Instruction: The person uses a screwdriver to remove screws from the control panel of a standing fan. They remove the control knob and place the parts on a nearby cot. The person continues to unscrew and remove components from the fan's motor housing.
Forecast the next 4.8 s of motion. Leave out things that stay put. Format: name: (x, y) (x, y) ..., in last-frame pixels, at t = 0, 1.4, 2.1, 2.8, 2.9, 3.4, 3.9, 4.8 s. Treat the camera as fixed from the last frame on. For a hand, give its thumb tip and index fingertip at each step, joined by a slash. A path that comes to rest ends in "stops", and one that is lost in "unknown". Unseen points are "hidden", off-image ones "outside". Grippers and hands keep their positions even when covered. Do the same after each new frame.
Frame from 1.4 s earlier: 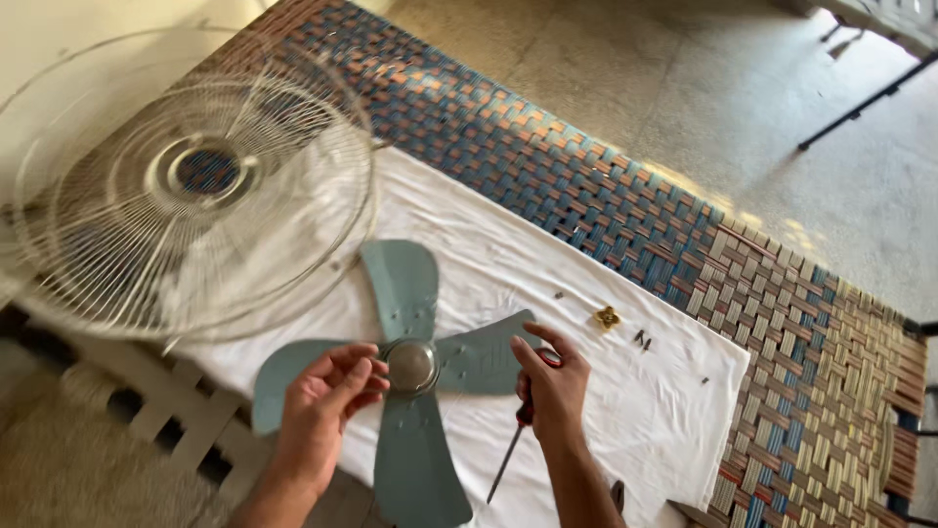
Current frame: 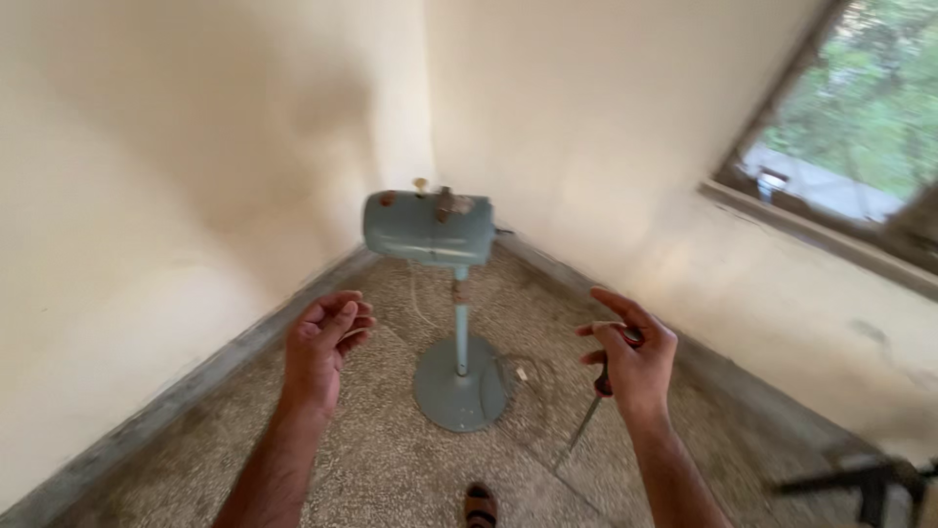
red and black screwdriver: (599, 393) (503, 283) (581, 418) outside outside outside outside outside
small flat metal bracket: (444, 204) (469, 189) (585, 284) outside outside outside outside outside
left hand: (350, 306)/(355, 300) (444, 210)/(453, 216) (560, 288)/(566, 286) outside outside outside outside outside
right hand: (602, 324)/(600, 292) (477, 229)/(479, 240) (597, 335)/(628, 329) outside outside outside outside outside

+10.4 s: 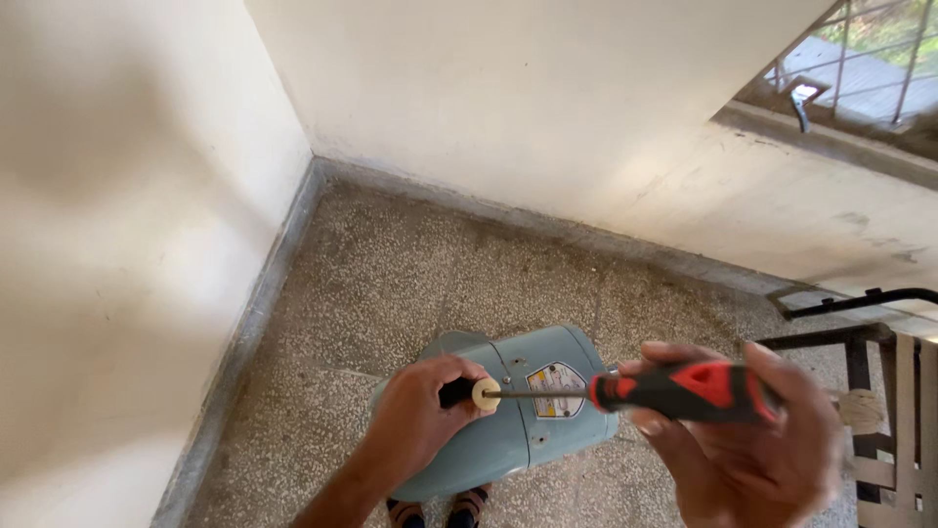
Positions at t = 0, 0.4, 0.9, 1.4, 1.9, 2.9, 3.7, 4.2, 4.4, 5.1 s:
red and black screwdriver: (608, 392) (529, 407) (495, 441) (550, 415) (585, 445) (524, 433) (508, 429) (508, 453) (501, 453) (512, 418)
left hand: (490, 409)/(484, 382) (495, 409)/(487, 377) (489, 422)/(487, 368) (501, 416)/(500, 372) (512, 410)/(511, 370) (494, 408)/(496, 376) (499, 414)/(499, 373) (499, 418)/(500, 385) (498, 418)/(499, 387) (496, 410)/(495, 368)
right hand: (650, 411)/(735, 341) (554, 426)/(553, 344) (480, 431)/(517, 341) (560, 401)/(585, 312) (588, 408)/(612, 336) (581, 342)/(550, 389) (545, 298)/(526, 360) (584, 377)/(541, 368) (610, 332)/(526, 392) (522, 352)/(563, 347)

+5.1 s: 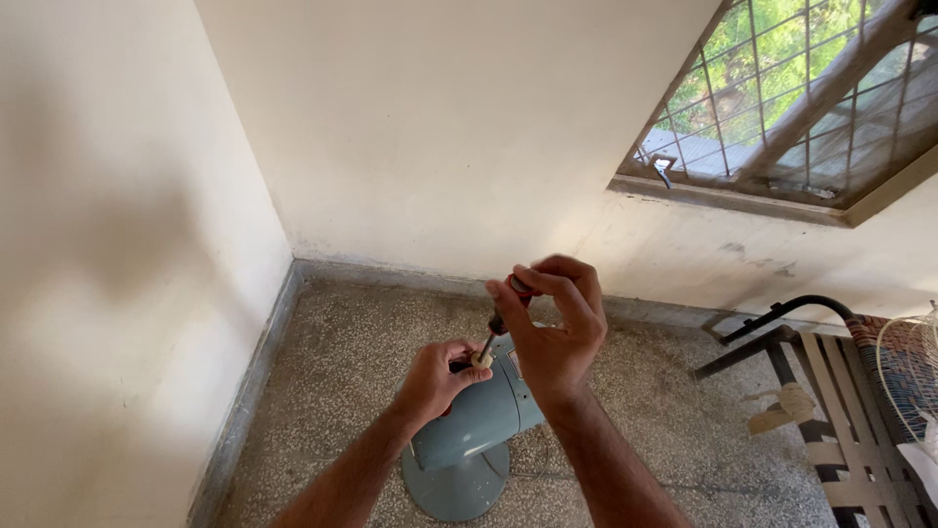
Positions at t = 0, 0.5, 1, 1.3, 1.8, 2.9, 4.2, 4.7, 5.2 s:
red and black screwdriver: (500, 318) (503, 324) (506, 328) (513, 326) (512, 325) (508, 326) (517, 332) stops
right hand: (499, 285)/(517, 277) (503, 305)/(512, 278) (505, 310)/(520, 281) (519, 314)/(532, 281) (517, 316)/(534, 284) (509, 317)/(523, 281) (522, 316)/(542, 284) stops

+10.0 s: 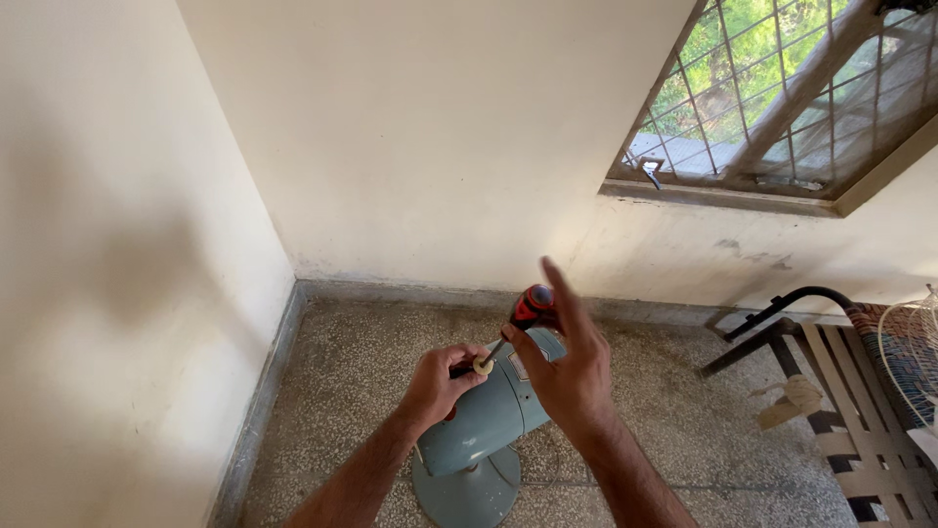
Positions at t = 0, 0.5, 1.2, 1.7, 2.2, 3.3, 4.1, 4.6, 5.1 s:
right hand: (510, 329)/(538, 271) (514, 314)/(529, 274) (521, 311)/(530, 273) (518, 310)/(525, 278) (505, 319)/(521, 278) (507, 314)/(522, 276) (516, 312)/(528, 275) (506, 315)/(524, 272) (518, 309)/(528, 274)

